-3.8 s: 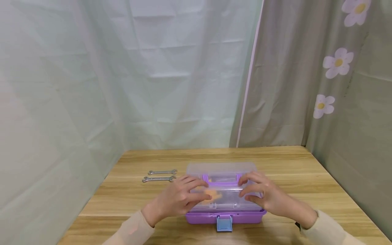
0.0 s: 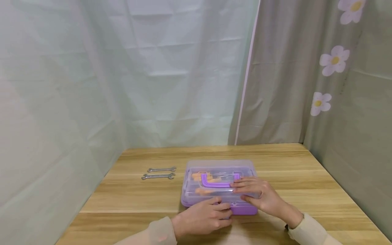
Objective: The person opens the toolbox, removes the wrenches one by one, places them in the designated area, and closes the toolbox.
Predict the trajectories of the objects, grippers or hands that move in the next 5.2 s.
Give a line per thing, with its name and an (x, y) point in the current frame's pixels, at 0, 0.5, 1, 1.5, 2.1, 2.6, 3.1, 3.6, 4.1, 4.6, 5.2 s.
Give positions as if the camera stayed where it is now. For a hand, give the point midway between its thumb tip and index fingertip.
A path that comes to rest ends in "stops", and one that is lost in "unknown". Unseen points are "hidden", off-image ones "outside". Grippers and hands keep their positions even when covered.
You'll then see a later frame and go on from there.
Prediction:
left hand: (222, 225) (223, 231) (225, 214) (223, 208) (222, 208) (222, 212) stops

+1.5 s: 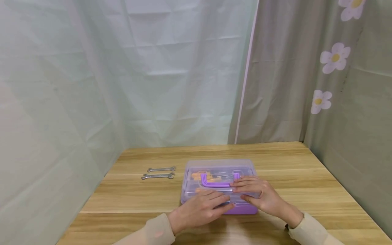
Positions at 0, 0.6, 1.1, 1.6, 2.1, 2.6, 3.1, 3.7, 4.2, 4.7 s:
left hand: (223, 208) (221, 208) (222, 211) (221, 212) (222, 213) (222, 214) (223, 214) (222, 213) (215, 198) (211, 184)
right hand: (230, 195) (230, 195) (230, 195) (230, 195) (231, 196) (231, 196) (231, 195) (233, 193) (239, 184) (241, 182)

